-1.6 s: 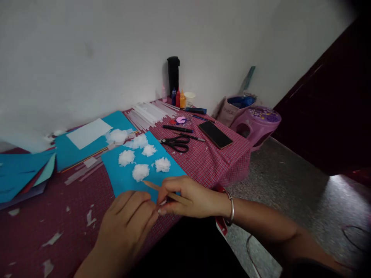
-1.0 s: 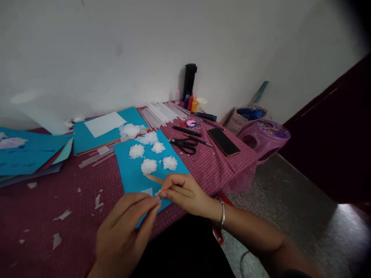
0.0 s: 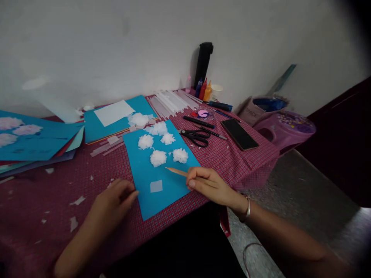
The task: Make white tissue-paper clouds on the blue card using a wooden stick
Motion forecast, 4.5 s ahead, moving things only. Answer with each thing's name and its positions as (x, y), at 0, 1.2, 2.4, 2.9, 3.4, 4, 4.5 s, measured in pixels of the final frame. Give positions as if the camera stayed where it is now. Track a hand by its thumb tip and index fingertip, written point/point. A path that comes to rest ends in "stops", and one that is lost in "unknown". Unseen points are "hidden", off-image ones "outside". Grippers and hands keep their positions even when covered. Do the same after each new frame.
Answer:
wooden stick: (188, 175) (196, 167) (203, 154) (203, 152) (209, 156) (207, 156) (203, 167)
white tissue square: (156, 186) (160, 171) (182, 172) (186, 159) (186, 158) (185, 156) (185, 154)
left hand: (136, 192)/(132, 196) (155, 172)/(150, 177) (178, 170)/(177, 177) (180, 159)/(180, 160) (180, 156)/(179, 156) (181, 154)/(180, 154) (171, 192)/(177, 187)
right hand: (190, 183)/(191, 188) (200, 170)/(192, 175) (203, 156)/(198, 157) (204, 153)/(199, 154) (210, 157)/(208, 160) (209, 157)/(205, 161) (205, 172)/(198, 171)

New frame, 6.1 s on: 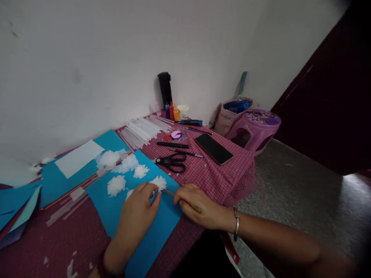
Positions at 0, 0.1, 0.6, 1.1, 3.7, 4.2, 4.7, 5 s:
wooden stick: (182, 200) (183, 199) (184, 198) (191, 196) hidden hidden (168, 184) (156, 213)
white tissue square: (77, 193) (77, 193) (77, 193) (77, 193) (78, 193) (80, 190) (102, 201) (142, 239)
left hand: (157, 193)/(158, 192) (159, 190)/(161, 186) (160, 188)/(160, 194) (157, 182)/(159, 181) (79, 195)/(82, 193) (76, 194)/(83, 193) (99, 200)/(103, 201) (142, 232)/(145, 241)
right hand: (183, 203)/(176, 206) (183, 203)/(177, 206) (185, 200)/(179, 205) (195, 200)/(189, 204) unknown

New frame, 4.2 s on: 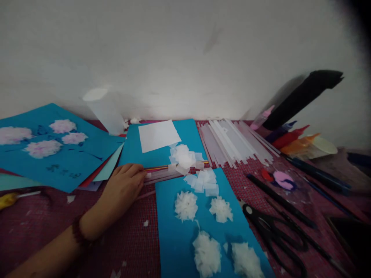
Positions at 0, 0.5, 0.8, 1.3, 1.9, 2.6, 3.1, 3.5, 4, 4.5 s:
white tissue square: (147, 176) (185, 257) outside outside outside outside outside outside outside outside
left hand: (144, 179)/(147, 179) (186, 262)/(181, 250) outside outside outside outside outside outside (251, 273)/(246, 274) outside/(248, 277)

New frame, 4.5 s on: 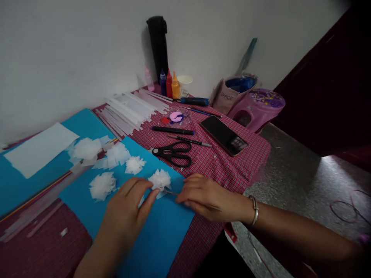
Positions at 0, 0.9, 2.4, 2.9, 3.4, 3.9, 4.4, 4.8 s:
wooden stick: (187, 199) (185, 207) hidden hidden hidden (189, 227) (193, 208) (190, 181)
white tissue square: hidden hidden hidden (72, 170) (52, 192) (163, 238) (174, 256) (163, 228)
left hand: (158, 193)/(154, 191) (163, 240)/(166, 221) (71, 245)/(71, 257) (61, 170)/(66, 173) (55, 189)/(41, 198) (159, 233)/(161, 207) (169, 250)/(168, 252) (160, 226)/(160, 235)
right hand: (186, 204)/(177, 205) (183, 217)/(172, 209) unknown

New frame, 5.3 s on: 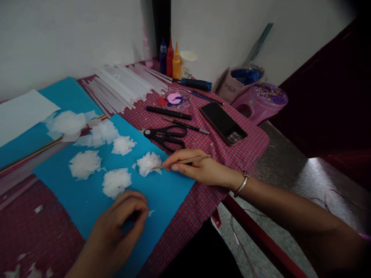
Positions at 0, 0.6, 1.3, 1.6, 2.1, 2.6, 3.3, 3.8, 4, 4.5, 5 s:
wooden stick: (181, 162) (190, 158) (183, 190) (183, 193) (181, 201) (177, 197) (180, 195) (176, 193) (177, 194) (189, 198) (181, 193)
white tissue square: (150, 213) (157, 174) (156, 176) (156, 176) (153, 176) (152, 173) (153, 175) hidden hidden hidden hidden
left hand: (146, 208)/(147, 215) (154, 174)/(154, 174) (152, 174)/(152, 173) (151, 177)/(152, 173) (150, 232)/(159, 216) (151, 228)/(160, 210) (159, 209)/(158, 191) (159, 201)/(159, 187) (159, 197)/(158, 186) (159, 197)/(158, 189) (153, 203)/(156, 193)
right hand: (172, 168)/(163, 168) (180, 164)/(171, 165) (181, 194)/(167, 190) (180, 197)/(167, 192) (175, 204)/(165, 193) (171, 200)/(161, 188) (175, 201)/(162, 190) (172, 198)/(160, 187) (173, 199)/(160, 188) (190, 206)/(173, 197) (176, 201)/(163, 192)

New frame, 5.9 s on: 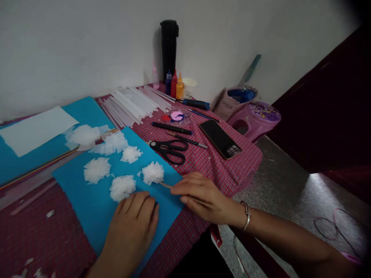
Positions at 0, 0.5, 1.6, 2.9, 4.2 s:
wooden stick: (184, 195) (181, 193) (180, 193) (173, 191) (175, 169)
left hand: (156, 206)/(155, 204) (155, 203)/(156, 192) (155, 203)/(156, 189) (152, 209)/(157, 185) (152, 221)/(156, 204)
right hand: (181, 201)/(169, 195) (179, 199)/(168, 195) (176, 198)/(165, 193) (177, 196)/(164, 192) (169, 167)/(165, 172)

